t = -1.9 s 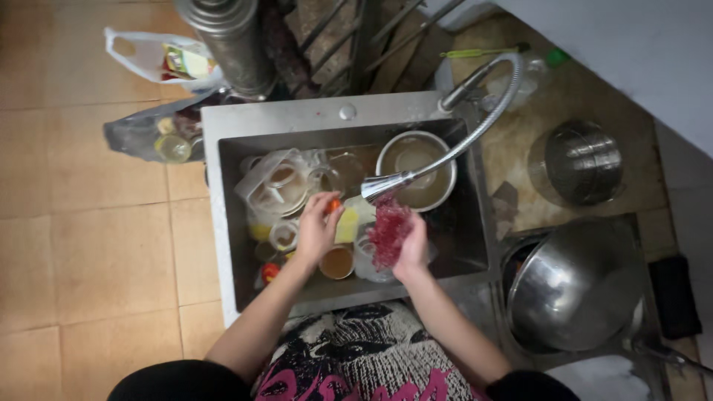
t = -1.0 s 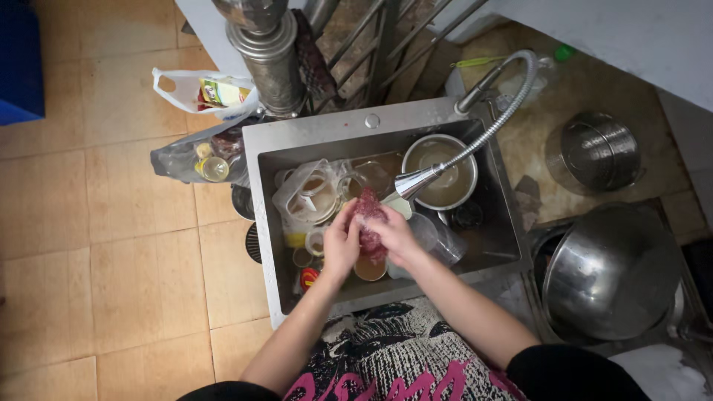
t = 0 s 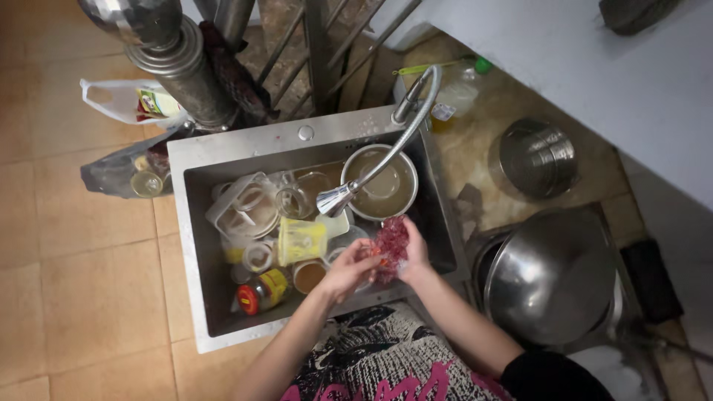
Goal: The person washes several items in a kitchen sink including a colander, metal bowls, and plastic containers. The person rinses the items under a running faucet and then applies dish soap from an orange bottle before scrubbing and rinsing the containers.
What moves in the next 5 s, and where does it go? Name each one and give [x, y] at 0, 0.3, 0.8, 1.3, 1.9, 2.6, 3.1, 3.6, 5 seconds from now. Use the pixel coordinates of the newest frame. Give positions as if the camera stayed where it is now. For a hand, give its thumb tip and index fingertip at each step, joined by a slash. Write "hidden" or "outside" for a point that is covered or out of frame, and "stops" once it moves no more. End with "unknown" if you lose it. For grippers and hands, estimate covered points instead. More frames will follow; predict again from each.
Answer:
red mesh scrubber: [391, 243] [402, 224] [364, 128] [356, 133] stops
small orange cap: [377, 261] [378, 249] hidden hidden [323, 211] [325, 199] [321, 200] hidden hidden
left hand: [378, 258]/[378, 249] [394, 248]/[390, 241] [325, 206]/[327, 198] [324, 208]/[328, 201] [315, 210]/[317, 202] [240, 264]/[243, 257] [232, 262]/[235, 254] [254, 246]/[255, 239] [315, 200]/[323, 192]
right hand: [405, 220]/[389, 226] [419, 198]/[407, 201] [362, 117]/[358, 113] [365, 139]/[368, 120] [323, 212]/[321, 210] [317, 200]/[313, 203] [317, 206]/[316, 203] [307, 212]/[305, 210] [394, 285]/[388, 281]

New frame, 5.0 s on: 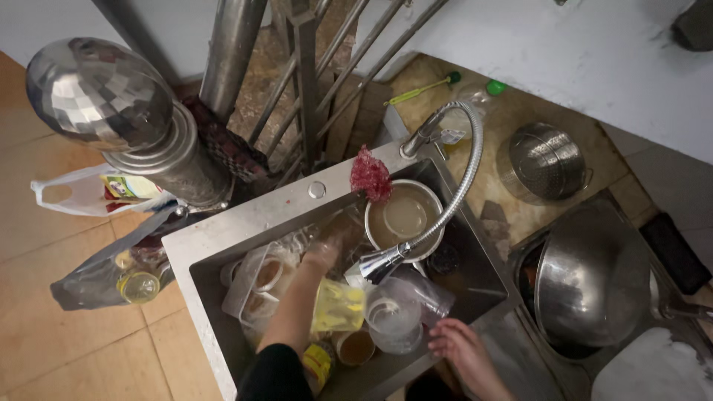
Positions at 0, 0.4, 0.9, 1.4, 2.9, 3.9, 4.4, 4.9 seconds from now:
red mesh scrubber: [370, 175] [370, 175] [370, 175] [370, 175] [370, 175] [370, 175] [370, 175] [351, 180]
small orange cap: hidden [309, 264] [326, 266] [341, 267] [545, 163] stops
short clear plastic tub: [393, 315] [393, 315] [393, 315] [393, 315] [393, 315] [361, 275] [344, 279] [331, 334]
left hand: [334, 251]/[340, 240] [320, 268]/[317, 264] [357, 281]/[344, 257] [347, 301]/[335, 281] [444, 304]/[439, 293] [360, 302]/[351, 296] [328, 285]/[347, 278] [355, 355]/[292, 337]
right hand: [447, 328]/[439, 324] [434, 319]/[426, 313] [356, 261]/[349, 256] [348, 272]/[344, 268] [609, 195]/[586, 192] [377, 309]/[390, 270] [372, 272]/[367, 278] [357, 191]/[349, 175]

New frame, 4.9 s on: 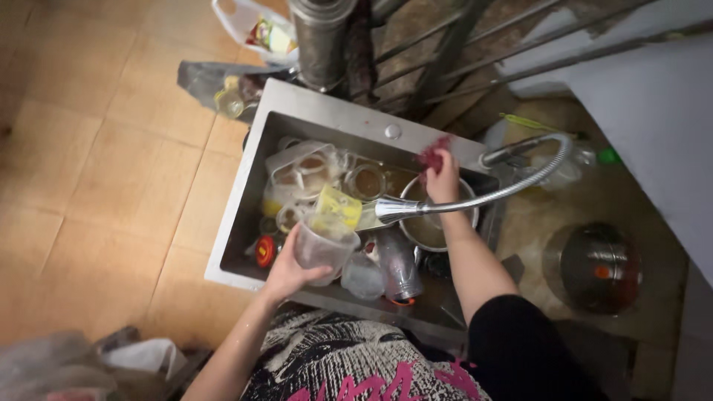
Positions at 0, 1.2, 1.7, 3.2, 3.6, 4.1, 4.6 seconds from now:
red mesh scrubber: [433, 156] [370, 270] hidden [435, 285] [453, 276] [463, 232] [457, 152]
short clear plastic tub: [324, 247] [381, 274] [365, 285] [397, 265] [414, 278] [384, 250] [355, 227]
left hand: [329, 271]/[298, 222] [372, 244]/[384, 238] [367, 253]/[377, 256] [372, 269]/[394, 231] [397, 276]/[409, 274] [379, 242]/[381, 229] [341, 236]/[329, 211]
right hand: [431, 165]/[436, 148] [359, 260]/[357, 248] [365, 249]/[358, 247] [420, 282]/[441, 263] [455, 258]/[435, 237] [475, 206]/[464, 214] [464, 166]/[470, 157]

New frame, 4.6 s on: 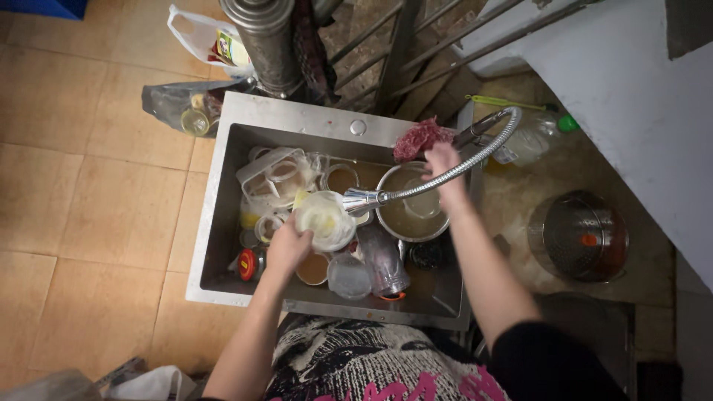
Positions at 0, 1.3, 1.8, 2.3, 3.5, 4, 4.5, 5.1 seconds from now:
short clear plastic tub: [325, 222] [315, 233] [316, 226] [328, 229] [322, 240] [304, 239] [314, 233] [311, 224]
yellow plastic cup: [303, 204] [303, 204] [303, 204] [303, 204] [299, 203] [245, 217] [244, 224] [244, 224]
left hand: [308, 231]/[296, 207] [296, 236]/[308, 215] [301, 229]/[310, 214] [308, 232]/[317, 207] [284, 201]/[279, 198] [255, 244]/[249, 237] [292, 217]/[307, 223] [288, 202]/[309, 211]
right hand: [429, 154]/[435, 144] [344, 201]/[358, 200] [329, 199]/[340, 202] [374, 228]/[346, 220] [318, 257]/[320, 254] [315, 214]/[320, 219] [315, 236]/[315, 234] [306, 210]/[303, 214]

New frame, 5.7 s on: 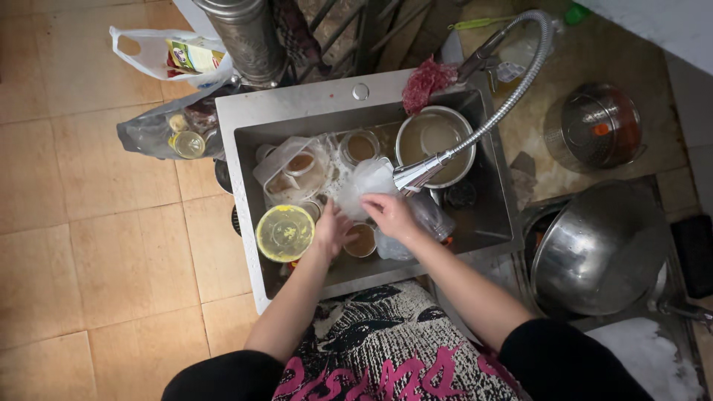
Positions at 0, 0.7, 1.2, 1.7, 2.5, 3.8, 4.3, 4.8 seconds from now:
short clear plastic tub: [365, 189] [370, 188] [379, 197] [439, 204] [643, 133] [617, 115] [609, 111] [609, 111]
left hand: [329, 198]/[340, 206] [369, 208]/[347, 175] [360, 183]/[352, 174] [426, 210]/[428, 190] [428, 215]/[421, 203] [372, 232]/[365, 223] [439, 224]/[413, 208] [434, 192]/[437, 202]
right hand: [368, 202]/[367, 195] [390, 182]/[383, 182] [402, 209]/[406, 197] [467, 215]/[456, 209] [666, 158]/[661, 156] [637, 121]/[634, 124] [620, 143]/[634, 135] [524, 211]/[517, 203]

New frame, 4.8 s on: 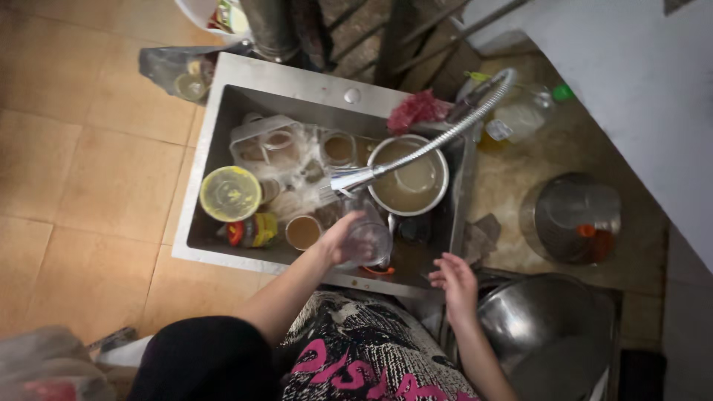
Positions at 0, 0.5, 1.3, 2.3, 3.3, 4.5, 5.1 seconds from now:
red mesh scrubber: [417, 110] [417, 110] [417, 110] [417, 110] [417, 110] [401, 127] [361, 232]
tall clear plastic container: [364, 236] [306, 220] [320, 217] [309, 190] [323, 226] [309, 221] [388, 242]
left hand: [363, 210]/[371, 224] [275, 197]/[306, 206] [264, 211]/[259, 203] [254, 194]/[275, 207] [276, 207]/[282, 207] [276, 239]/[254, 223] [337, 203]/[350, 211]
right hand: [443, 263]/[442, 254] [291, 243]/[312, 189] [343, 216]/[349, 213] [342, 188]/[334, 188] [357, 221]/[370, 208] [404, 123]/[406, 113] [358, 233]/[347, 231]

